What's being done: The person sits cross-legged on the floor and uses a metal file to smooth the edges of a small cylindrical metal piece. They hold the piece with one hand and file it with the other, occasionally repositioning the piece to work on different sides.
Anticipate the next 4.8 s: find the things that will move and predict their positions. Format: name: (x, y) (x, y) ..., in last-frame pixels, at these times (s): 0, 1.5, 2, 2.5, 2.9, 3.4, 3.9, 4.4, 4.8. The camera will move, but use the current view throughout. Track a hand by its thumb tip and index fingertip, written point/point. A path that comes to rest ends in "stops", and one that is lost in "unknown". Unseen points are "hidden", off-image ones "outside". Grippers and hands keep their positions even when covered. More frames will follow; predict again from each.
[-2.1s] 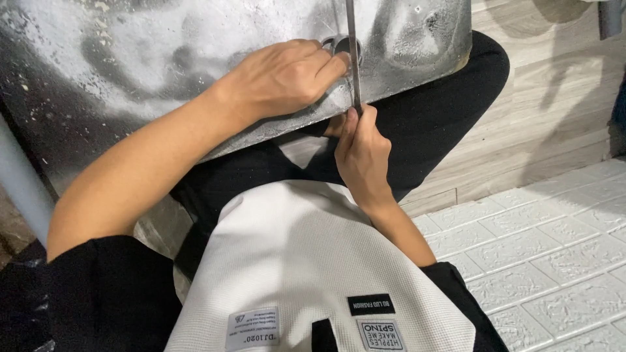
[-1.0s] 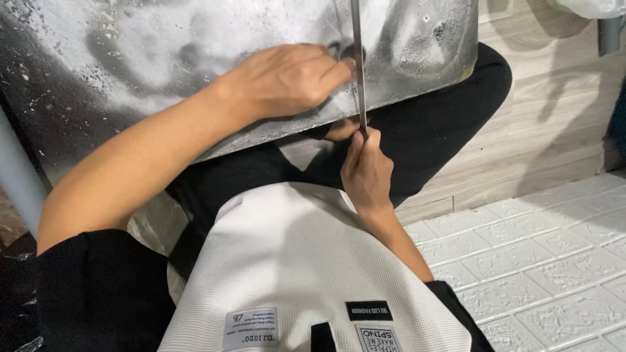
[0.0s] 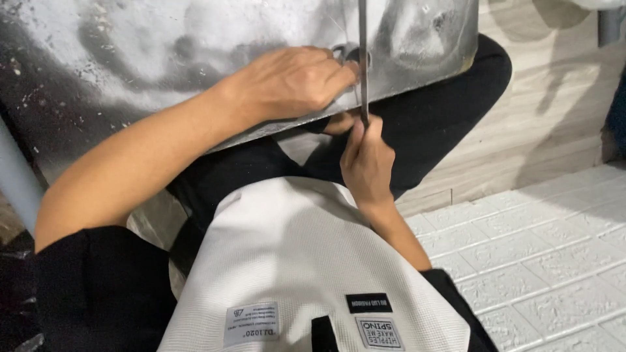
flat metal file with black handle: (364, 54) (355, 73) (355, 74) (358, 76) (360, 82) (385, 70) (366, 61) stops
small hollow gray metal cylinder: (357, 60) (349, 38) (349, 46) (347, 37) (347, 39) (345, 44) (352, 52) stops
left hand: (350, 81)/(344, 73) (331, 54)/(336, 55) (334, 60)/(338, 61) (332, 56)/(328, 64) (341, 57)/(332, 60) (340, 57)/(330, 63) (351, 69)/(332, 71) (350, 72)/(337, 67) (356, 69)/(333, 72)
right hand: (357, 123)/(354, 124) (355, 143)/(356, 146) (355, 152)/(358, 154) (355, 148)/(358, 151) (376, 157)/(356, 158) (372, 145)/(377, 138) (359, 139)/(363, 126) (361, 137)/(364, 123) (360, 134)/(364, 119)

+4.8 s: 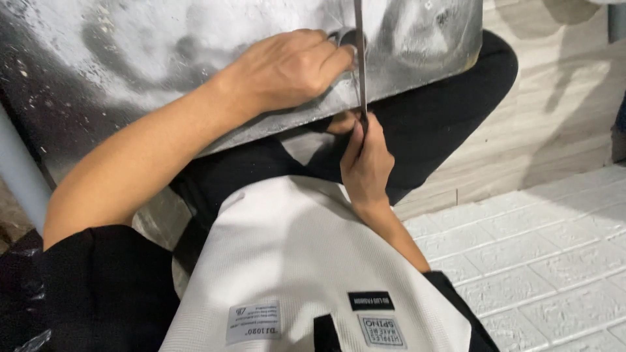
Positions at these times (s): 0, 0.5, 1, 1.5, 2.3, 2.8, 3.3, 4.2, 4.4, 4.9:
flat metal file with black handle: (361, 51) (359, 59) (358, 58) (360, 55) (361, 60) stops
small hollow gray metal cylinder: (352, 43) (354, 56) (354, 53) (356, 62) (355, 56) stops
left hand: (353, 60)/(330, 64) (350, 71)/(335, 70) (350, 66)/(335, 69) (352, 79)/(337, 77) (341, 67)/(336, 67) (341, 67)/(335, 67) (338, 71)/(336, 65) (340, 72)/(338, 66) (341, 69)/(333, 68) (348, 72)/(332, 71)
right hand: (359, 128)/(363, 112) (358, 137)/(364, 123) (361, 139)/(365, 126) (358, 131)/(363, 114) (358, 142)/(363, 128) (359, 140)/(364, 125) (357, 132)/(356, 121) (358, 131)/(358, 119) (359, 142)/(362, 130) (358, 139)/(364, 126)

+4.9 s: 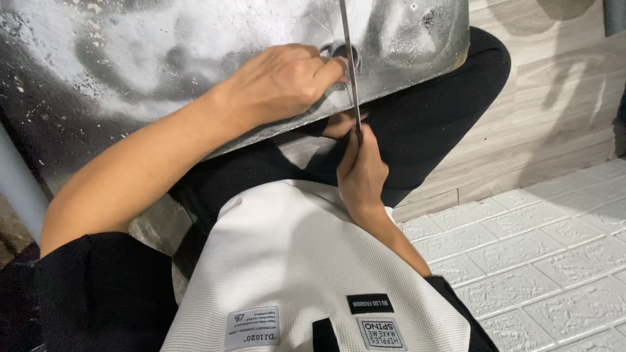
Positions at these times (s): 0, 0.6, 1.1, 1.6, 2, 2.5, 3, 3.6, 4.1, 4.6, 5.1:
flat metal file with black handle: (350, 61) (352, 58) (358, 64) (361, 56) (396, 60) (407, 59) (414, 57) (402, 61) (404, 61) (403, 62) (376, 63)
small hollow gray metal cylinder: (345, 58) (347, 64) (352, 68) (351, 70) (349, 71) (345, 61) (342, 64) (342, 60) (341, 65) (335, 66) (339, 58)
left hand: (340, 73)/(325, 73) (336, 79)/(332, 74) (339, 80)/(328, 81) (353, 99)/(335, 76) (349, 86)/(329, 85) (341, 79)/(342, 77) (338, 67)/(339, 66) (352, 78)/(335, 77) (349, 80)/(329, 77) (343, 81)/(336, 71) (346, 87)/(338, 67)
right hand: (355, 140)/(360, 126) (352, 137)/(358, 121) (356, 139)/(358, 125) (359, 133)/(366, 116) (375, 135)/(371, 126) (378, 131)/(376, 125) (382, 131)/(380, 126) (375, 134)/(374, 129) (372, 135)/(375, 129) (370, 136)/(375, 130) (365, 143)/(360, 129)

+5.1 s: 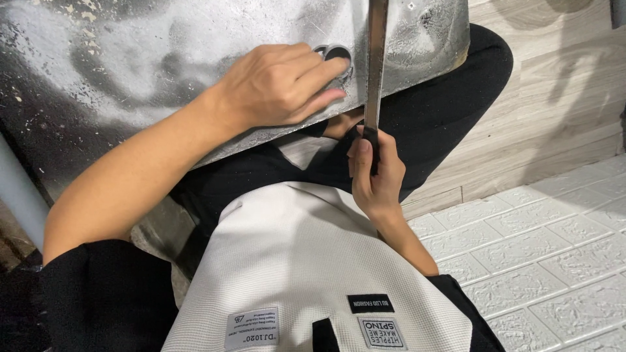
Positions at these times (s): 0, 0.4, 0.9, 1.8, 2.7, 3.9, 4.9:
flat metal file with black handle: (376, 64) (360, 60) (352, 60) (350, 58) (349, 64) (355, 65) (352, 73)
small hollow gray metal cylinder: (337, 60) (339, 61) (341, 62) (345, 63) (339, 50) (349, 68) (338, 50)
left hand: (345, 89)/(337, 69) (340, 81)/(322, 82) (340, 76)/(320, 82) (342, 75)/(321, 79) (333, 64)/(321, 69) (338, 76)/(336, 75) (336, 67)/(328, 65)
right hand: (366, 145)/(360, 130) (358, 139)/(358, 121) (354, 136)/(357, 119) (356, 133)/(362, 117) (353, 143)/(358, 129) (356, 142)/(359, 127) (354, 147)/(356, 134)

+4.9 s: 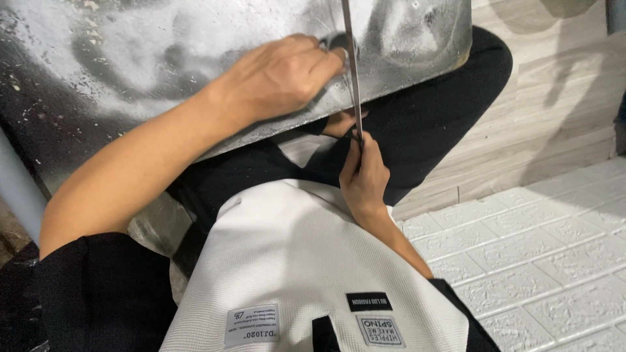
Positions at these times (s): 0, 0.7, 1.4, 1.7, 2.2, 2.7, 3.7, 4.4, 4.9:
small hollow gray metal cylinder: (342, 47) (344, 56) (347, 63) (349, 68) (349, 62) (351, 67) stops
left hand: (340, 63)/(332, 62) (335, 70)/(331, 69) (338, 73)/(335, 65) (338, 71)/(341, 65) (332, 65)/(333, 67) (338, 68)/(335, 72) (335, 72)/(336, 77) (341, 76)/(335, 78) (338, 70)/(337, 73)
right hand: (355, 144)/(357, 132) (353, 146)/(354, 141) (355, 145)/(353, 140) (354, 140)/(354, 132) (353, 143)/(354, 136) (354, 136)/(356, 127) (355, 138)/(356, 129) (355, 137)/(356, 128) (354, 148)/(356, 145)

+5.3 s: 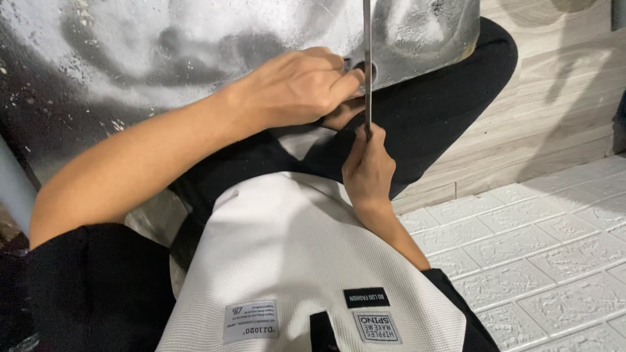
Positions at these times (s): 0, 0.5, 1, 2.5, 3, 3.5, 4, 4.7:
flat metal file with black handle: (368, 62) (364, 56) (364, 64) (362, 52) (358, 65) (361, 64) (355, 52) (350, 71)
small hollow gray metal cylinder: (364, 73) (360, 63) (358, 62) (361, 66) (353, 59) (354, 53) (355, 68) (345, 50)
left hand: (362, 95)/(341, 85) (346, 67)/(343, 69) (364, 93)/(343, 70) (347, 75)/(351, 67) (353, 71)/(337, 67) (355, 67)/(339, 61) (338, 70)/(328, 77) (347, 67)/(324, 58)
right hand: (362, 137)/(361, 132) (359, 130)/(362, 123) (356, 142)/(359, 134) (359, 124)/(359, 119) (355, 141)/(357, 135) (355, 142)/(360, 136) (358, 129)/(359, 121) (361, 151)/(362, 145)

